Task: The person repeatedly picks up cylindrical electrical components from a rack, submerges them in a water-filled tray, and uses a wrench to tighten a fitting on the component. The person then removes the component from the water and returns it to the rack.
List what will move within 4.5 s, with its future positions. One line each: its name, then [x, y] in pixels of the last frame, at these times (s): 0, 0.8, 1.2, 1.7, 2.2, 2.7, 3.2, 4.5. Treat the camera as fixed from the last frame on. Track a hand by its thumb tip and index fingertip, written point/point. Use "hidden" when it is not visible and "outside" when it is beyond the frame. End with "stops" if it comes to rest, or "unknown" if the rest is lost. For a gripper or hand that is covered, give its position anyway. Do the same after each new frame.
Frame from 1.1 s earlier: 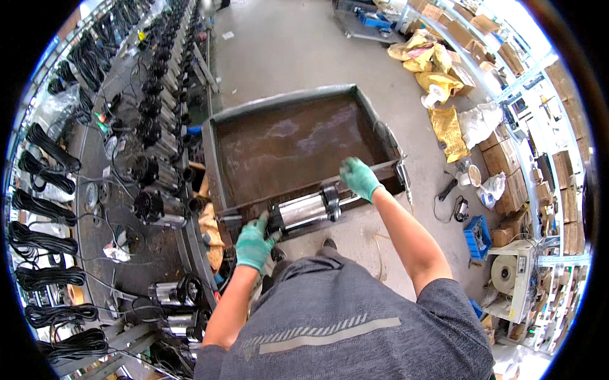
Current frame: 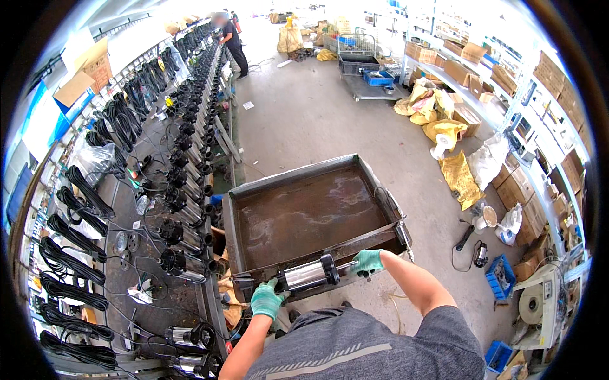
steel cylindrical pump motor with black end caps and cable: [306, 275] [306, 275] [304, 276] [305, 276] [305, 274] [353, 256] [351, 256] [346, 259]
left hand: [289, 295]/[275, 279] [289, 294]/[275, 278] [254, 302]/[243, 297] [248, 306]/[250, 308] [254, 293]/[255, 296] [305, 277]/[303, 273] [309, 284]/[305, 274] [280, 272]/[279, 272]
right hand: [347, 272]/[355, 275] [355, 269]/[351, 265] [348, 261]/[353, 270] [351, 271]/[342, 267] [364, 255]/[360, 248] [403, 245]/[403, 242] [376, 251]/[377, 247] [363, 251]/[363, 249]

